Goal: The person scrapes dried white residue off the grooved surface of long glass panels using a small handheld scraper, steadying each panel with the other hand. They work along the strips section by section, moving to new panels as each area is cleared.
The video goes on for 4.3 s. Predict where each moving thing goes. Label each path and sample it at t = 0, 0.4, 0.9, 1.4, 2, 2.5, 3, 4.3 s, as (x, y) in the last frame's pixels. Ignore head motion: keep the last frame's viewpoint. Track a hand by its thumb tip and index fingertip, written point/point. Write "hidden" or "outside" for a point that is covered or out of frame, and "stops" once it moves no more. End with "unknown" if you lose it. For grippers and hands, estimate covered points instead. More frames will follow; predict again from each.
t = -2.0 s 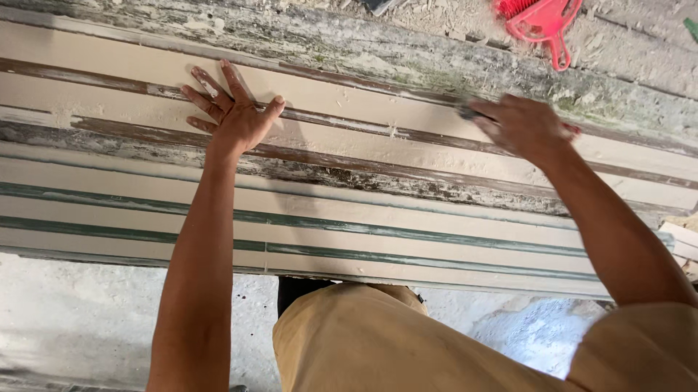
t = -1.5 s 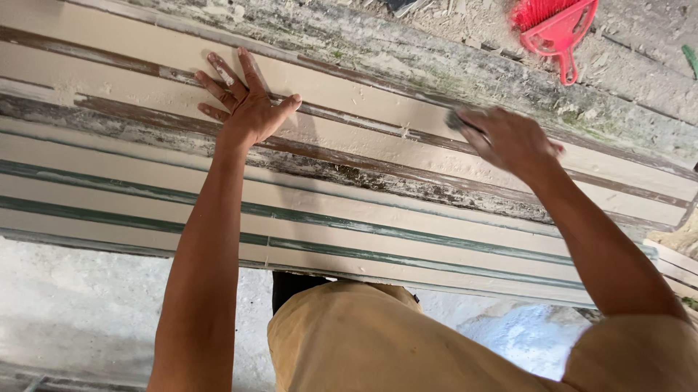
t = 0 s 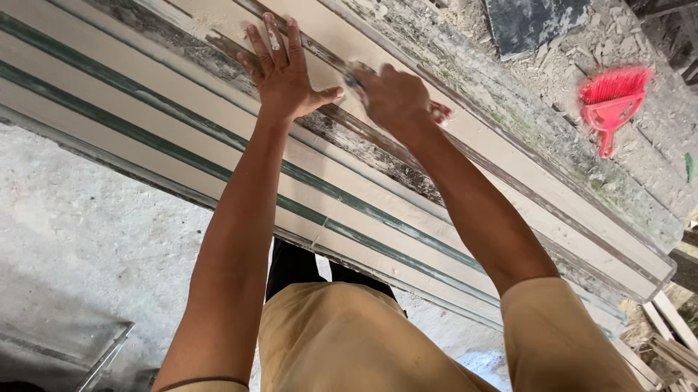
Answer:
small red-handled scraper: (393, 95) (426, 115) (415, 104) (466, 148) (495, 131) (394, 39) (372, 27) (551, 198)
left hand: (339, 97)/(287, 18) (348, 107)/(294, 25) (316, 68)/outside (316, 76)/outside (341, 85)/(276, 3) (333, 90)/(272, 2) (333, 90)/(270, 4) (284, 87)/outside
right hand: (371, 96)/(367, 77) (391, 110)/(391, 94) (373, 93)/(375, 71) (420, 126)/(422, 105) (450, 111)/(451, 97) (358, 28)/(363, 17) (337, 13)/(344, 8) (521, 189)/(521, 171)

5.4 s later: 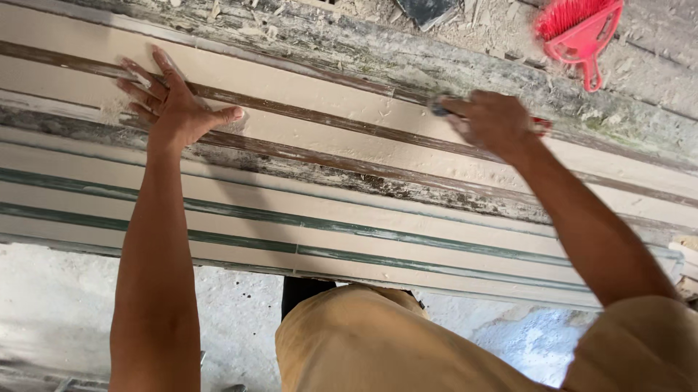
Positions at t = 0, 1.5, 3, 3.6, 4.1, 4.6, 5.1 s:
small red-handled scraper: (490, 115) (341, 66) (240, 25) (274, 34) outside outside outside
left hand: (241, 116)/(152, 54) (138, 66)/(21, 17) (141, 59)/(24, 11) (147, 58)/(17, 11) (142, 56)/(20, 6) (140, 56)/(26, 7) (142, 56)/(31, 10)
right hand: (441, 122)/(435, 100) (301, 76)/(302, 57) (214, 45)/(218, 26) (238, 49)/(244, 31) outside (85, 5)/outside (84, 8)/outside

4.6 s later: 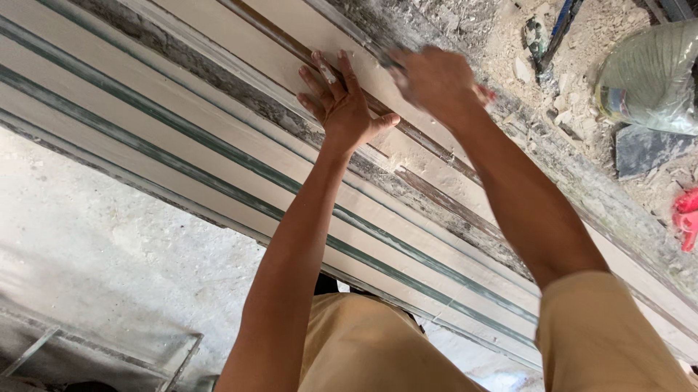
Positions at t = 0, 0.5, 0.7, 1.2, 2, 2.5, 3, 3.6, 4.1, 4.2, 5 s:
small red-handled scraper: (436, 76) (436, 78) (447, 87) (394, 45) (532, 239) (428, 159) (427, 146) (351, 82) (406, 53) (353, 11) (397, 37)
left hand: (398, 120)/(336, 54) (397, 119)/(335, 55) (396, 121)/(336, 56) (394, 121)/(334, 55) (373, 117)/(312, 49) (369, 87)/(313, 42) (379, 96)/(333, 49) (293, 71)/outside (301, 75)/outside (300, 73)/outside (304, 72)/outside
right hand: (396, 79)/(399, 62) (397, 82)/(398, 62) (406, 85)/(405, 63) (384, 62)/(392, 49) (505, 224)/(510, 201) (413, 157)/(403, 140) (400, 147)/(401, 128) (313, 76)/(318, 58) (349, 45)/(353, 32) (310, 11)/(316, 1) (344, 29)/(349, 15)

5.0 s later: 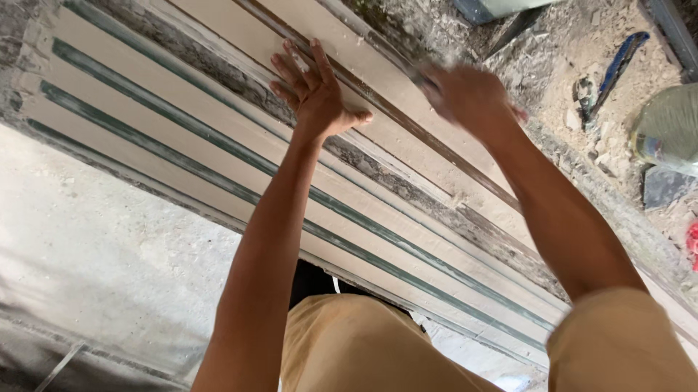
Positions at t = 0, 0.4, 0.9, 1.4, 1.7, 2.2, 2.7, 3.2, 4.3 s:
small red-handled scraper: (469, 96) (419, 50) (399, 23) (466, 100) (343, 11) (605, 236) (520, 167) (480, 127) (499, 242)
left hand: (373, 118)/(308, 43) (373, 118)/(309, 43) (373, 118)/(309, 44) (374, 120)/(306, 47) (371, 120)/(305, 45) (360, 121)/(293, 47) (349, 116)/(283, 43) (352, 116)/(283, 39) (355, 112)/(295, 38)
right hand: (422, 88)/(422, 72) (373, 50)/(375, 28) (352, 21)/(357, 10) (420, 83)/(425, 73) (311, 5)/outside (568, 213)/(574, 203) (489, 165)/(489, 147) (448, 128)/(447, 106) (467, 231)/(468, 210)

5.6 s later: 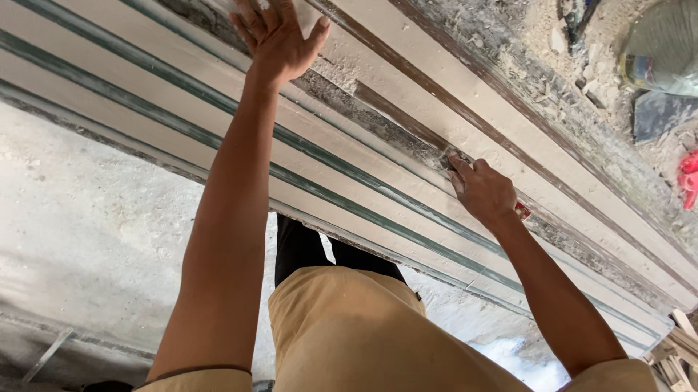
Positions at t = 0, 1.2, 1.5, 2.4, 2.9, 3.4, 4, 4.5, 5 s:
small red-handled scraper: (485, 185) (421, 141) (355, 85) (365, 93) (276, 44) (264, 49) (237, 29) (416, 102) outside
left hand: (328, 29)/outside (288, 6)/outside outside outside outside outside outside outside outside
right hand: (440, 171)/(441, 148) (375, 126)/(373, 96) (311, 78)/(313, 63) (328, 92)/(327, 70) (239, 36)/(230, 6) (238, 42)/(230, 24) (201, 21)/(196, 0) (371, 85)/(379, 64) outside

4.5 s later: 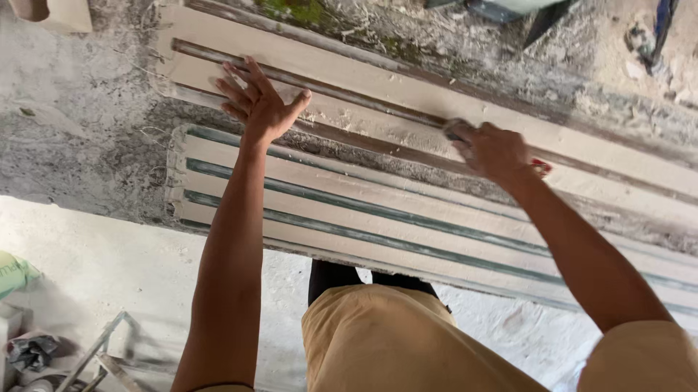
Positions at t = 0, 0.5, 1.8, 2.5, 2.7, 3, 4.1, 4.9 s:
small red-handled scraper: (496, 149) (352, 81) (463, 86) (446, 66) (336, 31) (274, 5) (400, 62) (309, 30)
left hand: (312, 96)/(244, 57) (296, 85)/(244, 54) (322, 114)/(251, 65) (330, 112)/(259, 61) (339, 115)/(272, 66) (336, 114)/(277, 64) (273, 87)/(204, 22) (280, 89)/(212, 23)
right hand: (450, 145)/(452, 124) (316, 90)/(310, 71) (411, 90)/(410, 70) (397, 69)/(400, 58) (288, 37)/(299, 26) (235, 7)/(245, 3) (342, 66)/(339, 44) (265, 37)/(266, 20)

